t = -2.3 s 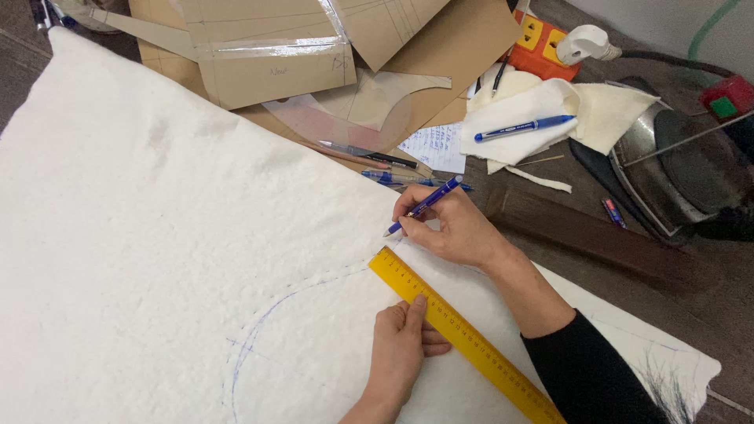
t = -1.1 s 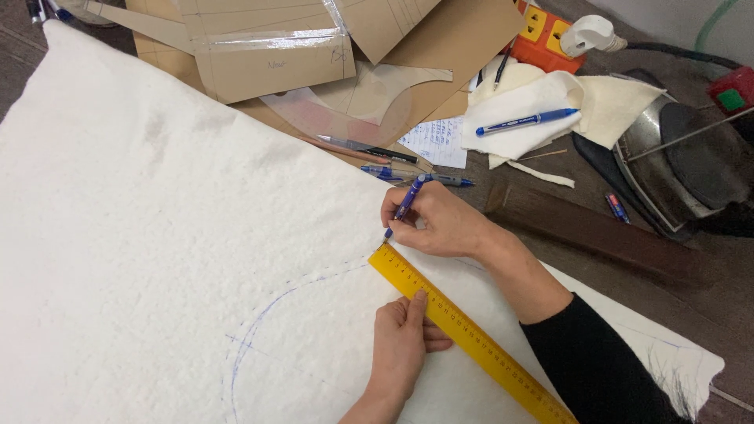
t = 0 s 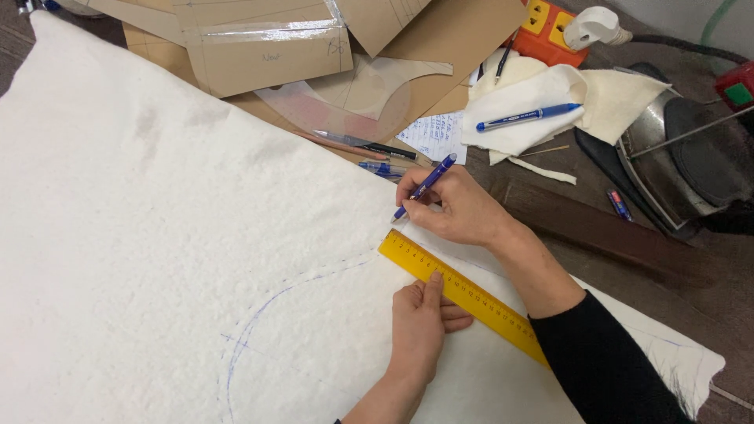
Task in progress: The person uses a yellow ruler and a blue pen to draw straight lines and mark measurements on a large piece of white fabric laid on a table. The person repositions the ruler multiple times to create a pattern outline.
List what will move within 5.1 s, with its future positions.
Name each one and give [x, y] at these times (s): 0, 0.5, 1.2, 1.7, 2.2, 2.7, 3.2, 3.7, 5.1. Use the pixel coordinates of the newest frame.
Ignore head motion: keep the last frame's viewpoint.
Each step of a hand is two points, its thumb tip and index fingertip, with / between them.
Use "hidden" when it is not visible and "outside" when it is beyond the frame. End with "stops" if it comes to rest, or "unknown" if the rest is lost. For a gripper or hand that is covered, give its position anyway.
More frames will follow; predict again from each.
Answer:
yellow ruler: [490, 311] [490, 313] [498, 304] [499, 296] [502, 295] [504, 296] [513, 304] outside outside
dark blue pen: [424, 187] [411, 191] [429, 174] [428, 177] [427, 174] [420, 177] [472, 184] outside outside
left hand: [437, 272]/[458, 290] [439, 275]/[456, 288] [449, 267]/[467, 285] [447, 264]/[464, 276] [445, 260]/[463, 278] [446, 260]/[462, 277] [444, 260]/[460, 274] [343, 348]/[366, 367] outside
right hand: [404, 204]/[399, 207] [400, 208]/[396, 210] [412, 192]/[406, 194] [414, 193]/[408, 195] [412, 192]/[407, 196] [408, 197]/[404, 201] [447, 194]/[440, 196] outside outside

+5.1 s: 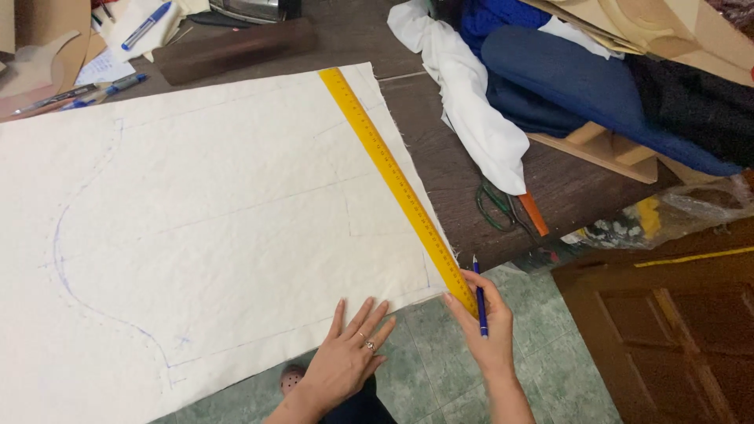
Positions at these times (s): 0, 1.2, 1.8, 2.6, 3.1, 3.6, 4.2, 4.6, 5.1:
yellow ruler: [395, 179] [359, 146] [373, 121] [368, 122] stops
dark blue pen: [479, 297] outside [349, 10] [348, 23] [347, 25] [348, 26] [350, 34] [349, 31] [349, 18]
left hand: [386, 357]/[396, 319] [370, 155]/[359, 158] [388, 139]/[368, 133] stops
right hand: [449, 297]/[459, 274] outside/[367, 10] [340, 24]/[339, 25] [342, 32]/[344, 39] [344, 35]/[346, 41] [344, 37]/[345, 42] [345, 44]/[346, 47] [344, 41]/[345, 45] [339, 27]/[340, 32]

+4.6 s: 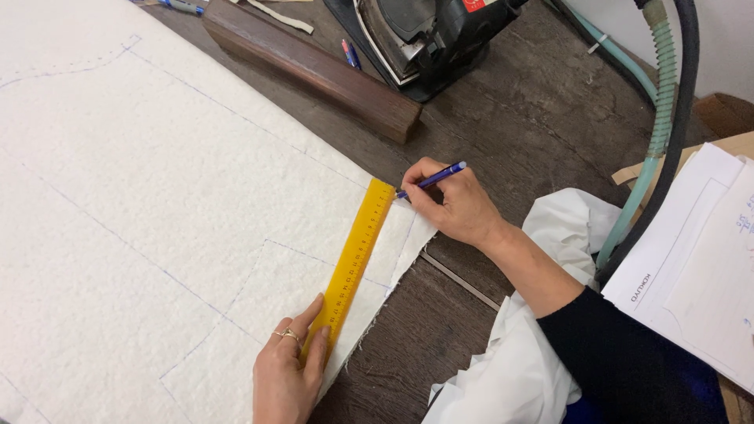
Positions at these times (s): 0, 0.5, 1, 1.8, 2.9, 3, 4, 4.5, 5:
yellow ruler: [344, 283] [342, 283] [340, 286] [340, 282] [341, 283] [341, 283] [149, 347] outside [21, 350]
dark blue pen: [431, 180] [451, 165] [442, 173] [441, 175] [442, 169] [442, 170] [438, 182] [357, 207] [217, 419]
left hand: [322, 332]/[321, 298] [321, 333]/[320, 300] [319, 335]/[315, 303] [318, 335]/[315, 303] [318, 334]/[315, 303] [319, 334]/[315, 302] [133, 392]/[124, 357] outside [5, 332]/outside
right hand: [408, 186]/[408, 188] [422, 164]/[421, 169] [416, 174]/[412, 171] [417, 177]/[412, 178] [418, 172]/[415, 176] [417, 172]/[412, 175] [414, 174]/[406, 173] [326, 209]/[324, 210] outside/[177, 393]

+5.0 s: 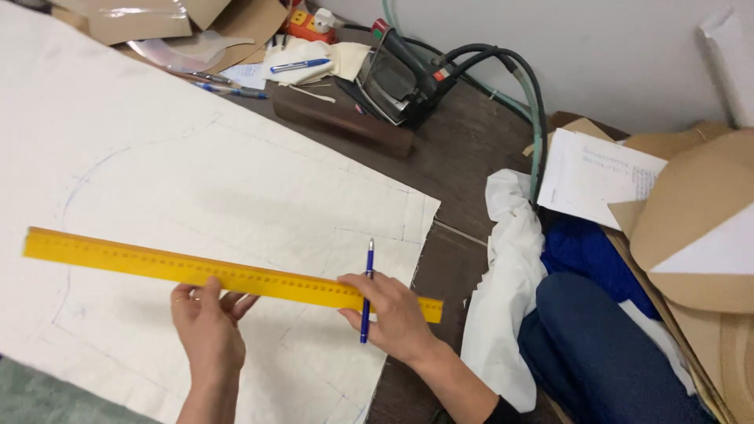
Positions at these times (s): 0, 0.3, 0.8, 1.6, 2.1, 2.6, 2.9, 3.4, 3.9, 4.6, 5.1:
yellow ruler: [236, 278] [272, 235] [231, 201] [277, 138] stops
dark blue pen: [368, 291] [366, 261] [345, 244] [408, 191] [403, 190] stops
left hand: [209, 279]/[202, 282] [213, 257]/[202, 225] [169, 190]/[186, 169] [231, 137]/[239, 110] [203, 125]/[202, 106] [202, 122]/[202, 101] [203, 120]/[202, 100] [202, 119]/[198, 102] [203, 119]/[199, 100] [213, 127]/[213, 119] [228, 146]/[226, 114]
right hand: [341, 313]/[341, 281] [337, 277]/[346, 251] [316, 255]/[329, 231] [379, 186]/[403, 174] [382, 183]/[397, 173] [380, 185]/[392, 176] [376, 181]/[388, 179] stops

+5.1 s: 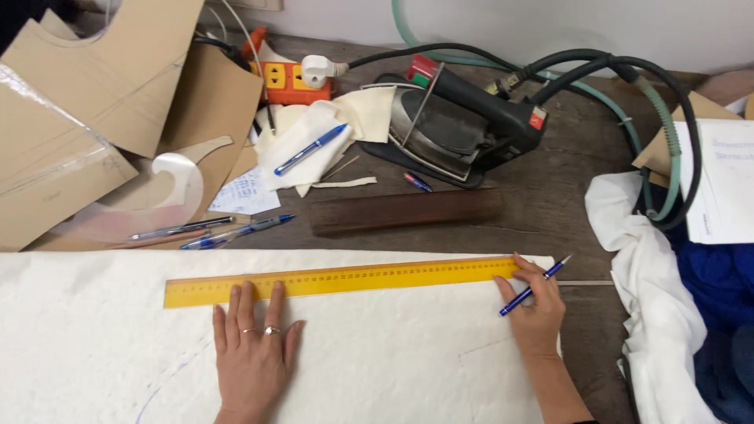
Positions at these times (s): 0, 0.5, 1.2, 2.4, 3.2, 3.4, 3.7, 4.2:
dark blue pen: [535, 286] [534, 286] [538, 286] [280, 263] [295, 260] [297, 261] [303, 259] [327, 258]
left hand: [301, 324]/[278, 286] [298, 321]/[277, 284] [360, 344]/[353, 278] [352, 345]/[329, 296] [351, 346]/[327, 296] [351, 346]/[326, 294] [351, 347]/[325, 295] [349, 347]/[339, 292]
right hand: [498, 279]/[511, 278] [497, 279]/[511, 277] [500, 278]/[516, 277] [258, 274]/[253, 268] [276, 270]/[272, 266] [277, 271]/[272, 267] [283, 269]/[278, 265] [310, 267]/[304, 261]

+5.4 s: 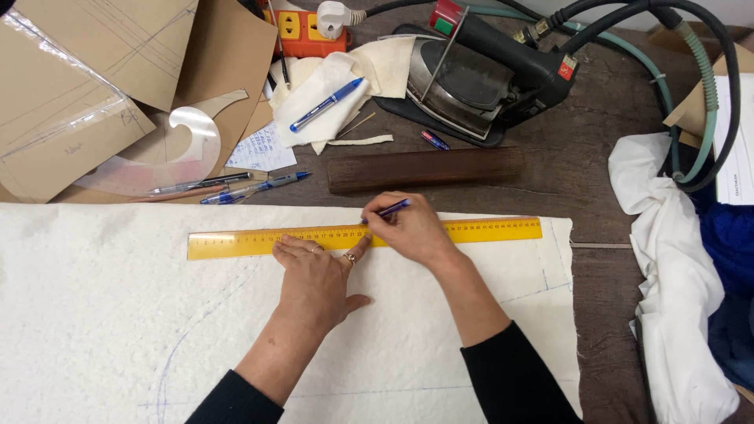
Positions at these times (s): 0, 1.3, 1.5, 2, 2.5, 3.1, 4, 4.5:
dark blue pen: [385, 212] [540, 242] [534, 250] [531, 251] [532, 251] [452, 214] [477, 210] [499, 206]
left hand: [369, 303]/[365, 237] [368, 302]/[368, 234] [369, 301]/[367, 235] [385, 291]/[375, 238] [458, 289]/[451, 237] [445, 290]/[416, 247] [456, 294]/[453, 239] [455, 294]/[459, 235]
right hand: [368, 217]/[364, 214] [529, 232]/[518, 220] [524, 240]/[517, 228] [526, 241]/[515, 235] [524, 242]/[515, 235] [430, 221]/[428, 215] [459, 214]/[456, 212] [479, 211]/[477, 208]

